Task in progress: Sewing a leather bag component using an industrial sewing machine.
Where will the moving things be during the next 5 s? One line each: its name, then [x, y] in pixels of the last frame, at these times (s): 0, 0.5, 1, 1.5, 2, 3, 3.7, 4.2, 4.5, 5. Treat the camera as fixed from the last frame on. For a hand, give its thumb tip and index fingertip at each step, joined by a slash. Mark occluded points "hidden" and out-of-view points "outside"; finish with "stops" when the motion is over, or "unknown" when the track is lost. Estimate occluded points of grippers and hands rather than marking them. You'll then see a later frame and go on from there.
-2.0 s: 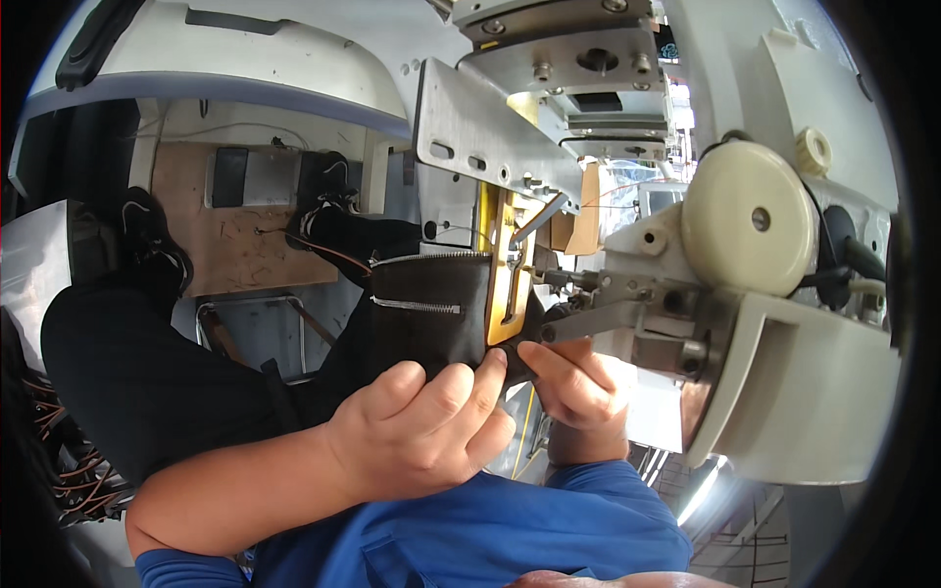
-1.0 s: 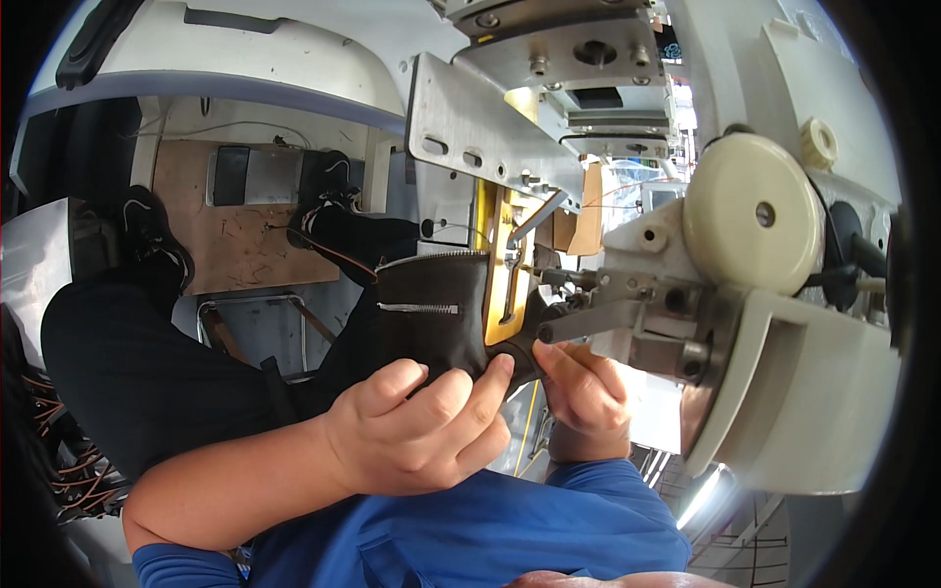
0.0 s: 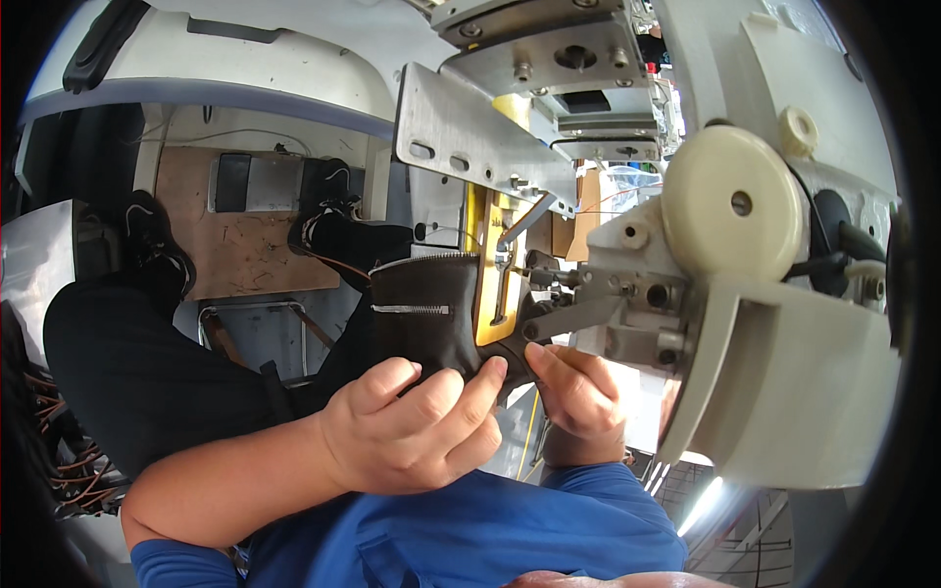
dark brown leather zippered pouch: [435, 316] [434, 306] [433, 324] [430, 331] [424, 323] [442, 341] [446, 354] [426, 329] [446, 332] [450, 329]
left hand: [475, 414]/[455, 420] [464, 366]/[414, 387] [428, 370]/[380, 409] [408, 381]/[389, 412] [429, 392]/[451, 367] [440, 395]/[442, 381] [433, 394]/[441, 384] [399, 373]/[372, 410] [411, 379]/[385, 422] [368, 339]/[366, 364]
right hand: [541, 360]/[538, 354] [498, 308]/[504, 334] [482, 329]/[486, 356] [464, 371]/[474, 381] [432, 356]/[451, 347] [531, 369]/[529, 350] [487, 236]/[468, 220] [462, 362]/[477, 373] [493, 359]/[502, 374] [590, 443]/[591, 425]

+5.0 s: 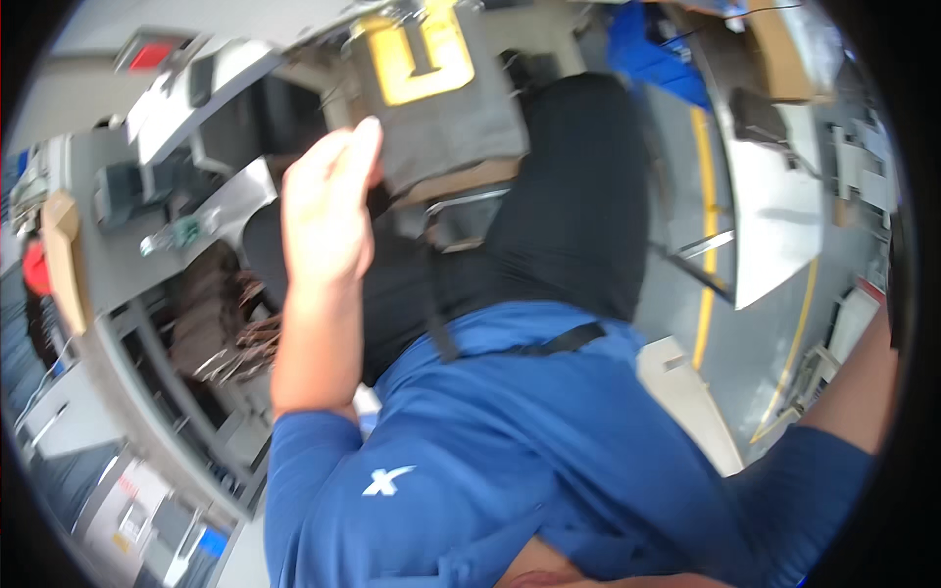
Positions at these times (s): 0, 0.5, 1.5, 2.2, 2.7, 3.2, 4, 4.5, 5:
dark brown leather zippered pouch: [437, 112] [437, 112] [508, 156] [560, 15] [579, 35] [369, 69] [339, 61] stops
left hand: [364, 141]/[376, 165] [323, 101]/[346, 107] [432, 218]/[461, 178] [400, 141]/[421, 114] [356, 127]/[388, 94] [333, 118]/[348, 89] [350, 110]/[342, 86] [336, 108]/[338, 83] [335, 114]/[326, 89]
right hand: [686, 299]/[711, 268] [702, 373]/[715, 301] [560, 124]/[500, 109] [495, 115]/[498, 74] [521, 97]/[514, 72] [504, 90]/[485, 63] [484, 98]/[484, 72] [499, 91]/[496, 67] [495, 79]/[492, 53]

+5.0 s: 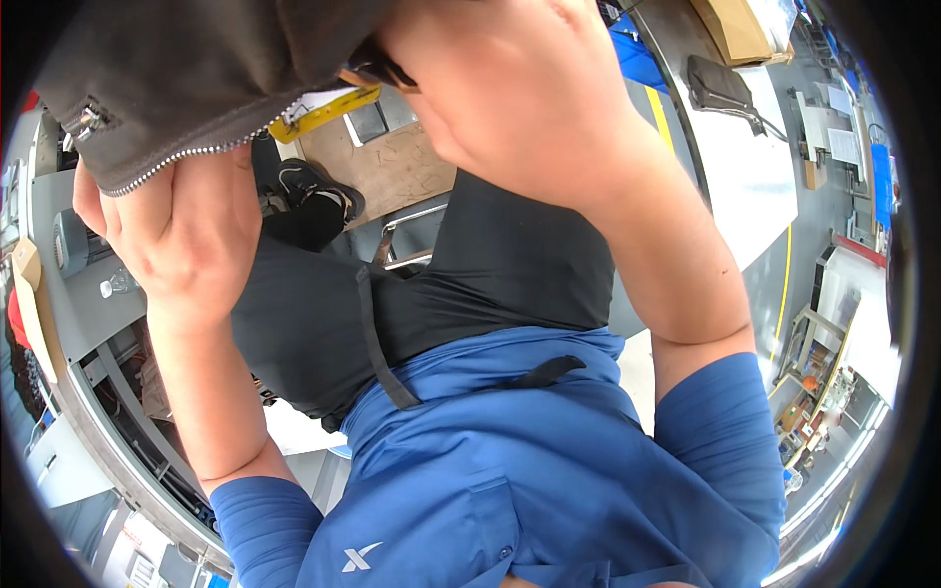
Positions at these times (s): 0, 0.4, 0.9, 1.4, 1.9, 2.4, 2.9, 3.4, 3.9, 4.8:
dark brown leather zippered pouch: [206, 71] [199, 67] [204, 66] [227, 67] [226, 69] [272, 52] [382, 101] [312, 115] [322, 121] [308, 110]
left hand: [230, 127]/[213, 101] [226, 124]/[213, 89] [247, 132]/[243, 95] [233, 122]/[232, 81] [251, 124]/[247, 88] [306, 149]/[316, 158] [330, 135]/[287, 78] [267, 196]/[248, 182] [301, 182]/[281, 188] [339, 197]/[282, 155]
right hand: [381, 53]/[375, 25] [396, 53]/[394, 31] [381, 70]/[357, 46] [370, 72]/[350, 50] [382, 81]/[358, 66] [405, 93]/[383, 68] [682, 178]/outside [440, 66]/[441, 55] [369, 5]/outside [405, 95]/[459, 106]

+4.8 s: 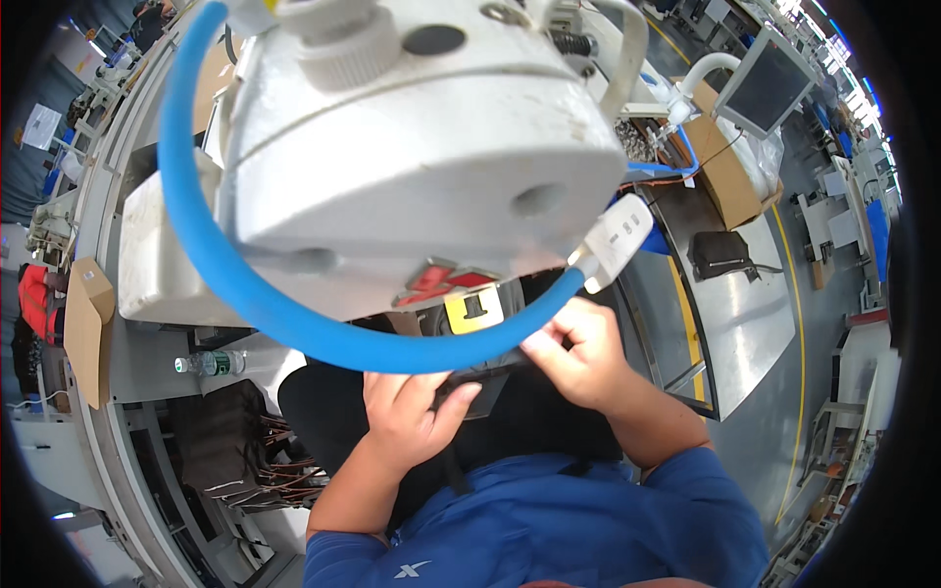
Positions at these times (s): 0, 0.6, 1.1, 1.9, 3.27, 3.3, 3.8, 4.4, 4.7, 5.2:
dark brown leather zippered pouch: [470, 341] [477, 339] [474, 337] [475, 337] [587, 291] [589, 294] [418, 304] [409, 297] stops
left hand: [474, 387]/[449, 361] [445, 365]/[426, 385] [452, 372]/[435, 399] [406, 322]/[419, 336] [443, 345]/[457, 326] [446, 342]/[461, 325] [426, 315]/[432, 308] [422, 321]/[425, 314] [414, 317]/[415, 309] [421, 326]/[426, 319]
right hand: [520, 336]/[545, 342] [509, 331]/[534, 356] [491, 283]/[517, 295] [517, 240]/[492, 249] [526, 316]/[513, 297] [528, 317]/[513, 298] [513, 322]/[502, 297] [506, 327]/[502, 308] [506, 331]/[501, 309] [506, 336]/[500, 313]

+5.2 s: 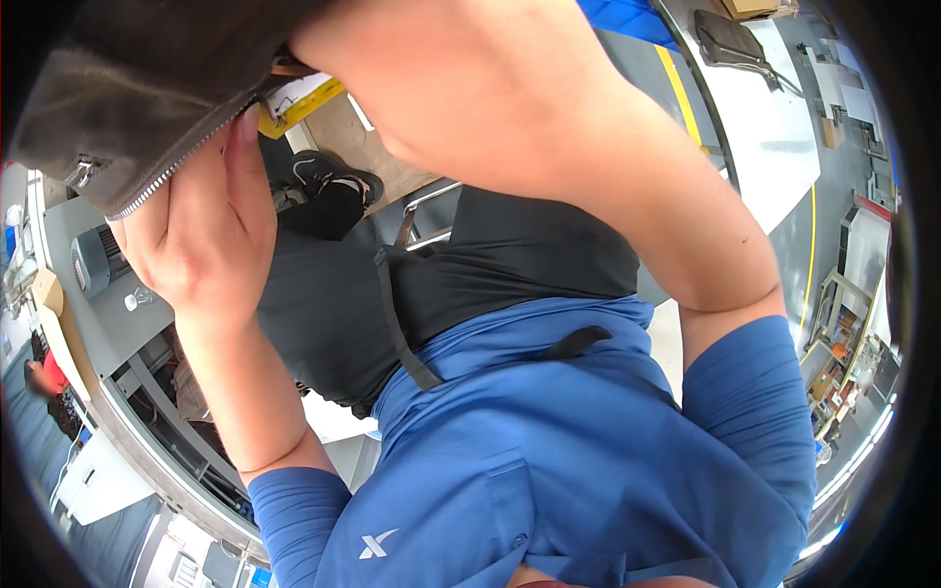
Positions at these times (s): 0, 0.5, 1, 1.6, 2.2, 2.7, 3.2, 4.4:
dark brown leather zippered pouch: [147, 88] [156, 95] [159, 93] [303, 89] [325, 101] [337, 102] [339, 102] [314, 90]
left hand: [227, 116]/[222, 100] [234, 113]/[223, 100] [237, 123]/[225, 111] [153, 251]/[151, 177] [311, 159]/[306, 213] [321, 174]/[310, 228] [321, 177]/[310, 228] [250, 92]/[239, 96]
right hand: [324, 59]/[312, 28] [333, 58]/[319, 27] [334, 80]/[315, 44] [412, 5]/outside [399, 91]/[461, 93] [385, 82]/[449, 106] [367, 31]/[416, 45] [335, 21]/[330, 14]

